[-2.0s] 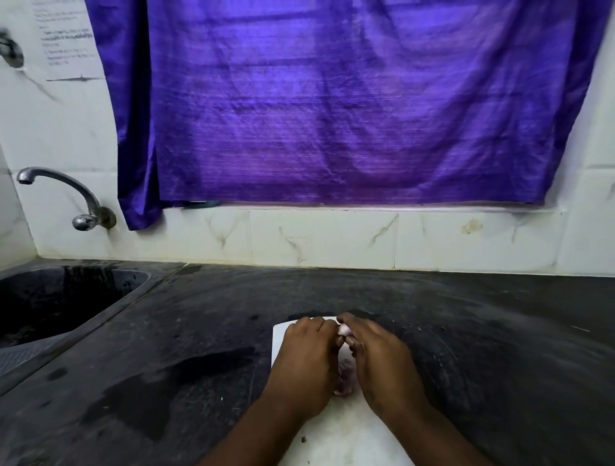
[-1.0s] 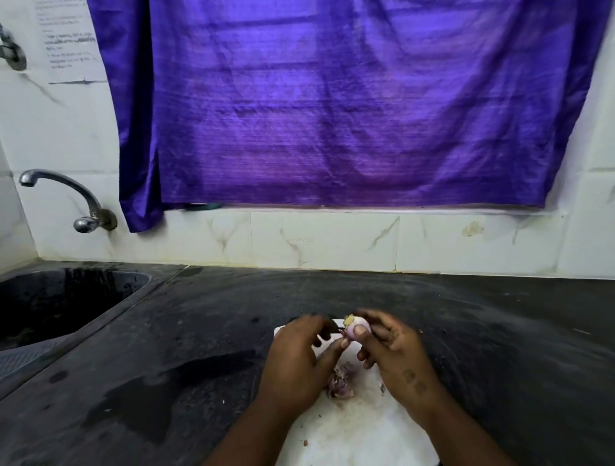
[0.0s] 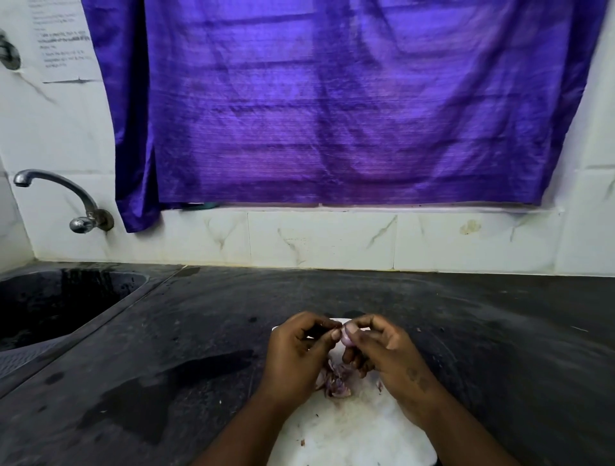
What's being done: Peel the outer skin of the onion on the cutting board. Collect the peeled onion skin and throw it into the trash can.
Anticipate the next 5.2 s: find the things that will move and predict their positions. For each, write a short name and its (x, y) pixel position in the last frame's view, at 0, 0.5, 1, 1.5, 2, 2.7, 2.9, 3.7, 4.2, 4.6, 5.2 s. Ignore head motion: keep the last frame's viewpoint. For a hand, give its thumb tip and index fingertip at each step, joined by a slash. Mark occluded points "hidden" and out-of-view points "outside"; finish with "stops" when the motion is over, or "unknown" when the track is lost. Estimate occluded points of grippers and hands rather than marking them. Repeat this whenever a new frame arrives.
small purple onion: (348, 335) (353, 336) (349, 344) (365, 334) (354, 339) (345, 342) (347, 341) (360, 314) (348, 324) (336, 336) (335, 330)
pile of onion skins: (335, 380) (335, 380) (335, 380) (335, 380) (335, 380) (335, 380) (335, 380) (335, 380) (335, 380) (326, 400) hidden
left hand: (334, 332)/(338, 329) (329, 329)/(333, 331) (333, 347)/(345, 336) (342, 331)/(343, 342) (337, 339)/(338, 335) (330, 329)/(330, 328) (313, 320)/(322, 321) (309, 302)/(335, 320) (280, 298)/(316, 312) (298, 308)/(339, 325) (315, 310)/(352, 333)
right hand: (347, 328)/(344, 332) (359, 317)/(348, 342) (344, 330)/(354, 352) (371, 306)/(358, 339) (357, 321)/(348, 318) (342, 339)/(346, 336) (341, 345)/(350, 328) (358, 309)/(358, 296) (349, 322)/(343, 308) (336, 333)/(331, 323) (319, 325)/(319, 324)

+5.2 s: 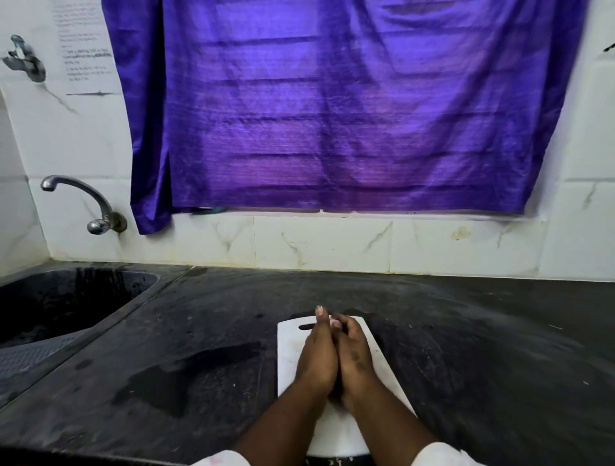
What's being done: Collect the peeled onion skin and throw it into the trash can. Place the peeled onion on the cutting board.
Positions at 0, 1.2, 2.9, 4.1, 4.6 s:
small purple onion: (335, 324) outside (132, 436) (355, 341) (352, 347)
left hand: (318, 305)/(350, 327) outside outside (318, 430)/(340, 386) (300, 455)/(326, 436)
right hand: (321, 319)/(320, 319) outside (126, 448)/(140, 408) (354, 337)/(356, 335) (349, 343)/(351, 342)

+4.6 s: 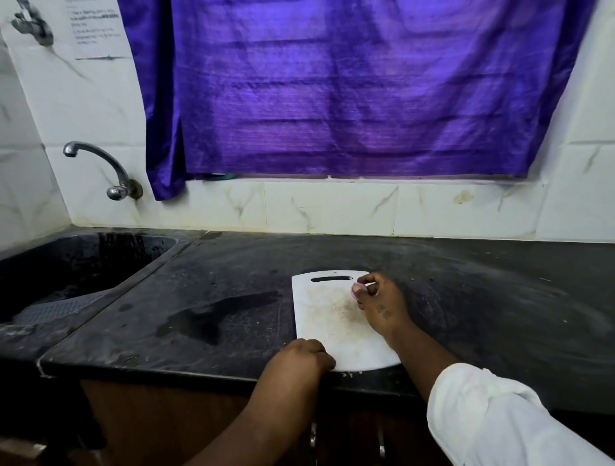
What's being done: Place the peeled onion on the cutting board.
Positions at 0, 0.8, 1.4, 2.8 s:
small purple onion: (357, 290) (114, 448) outside (338, 308)
left hand: (314, 367)/(334, 356) outside outside (332, 310)/(331, 309)
right hand: (353, 287)/(355, 286) (117, 450)/(118, 440) outside (344, 312)/(349, 308)

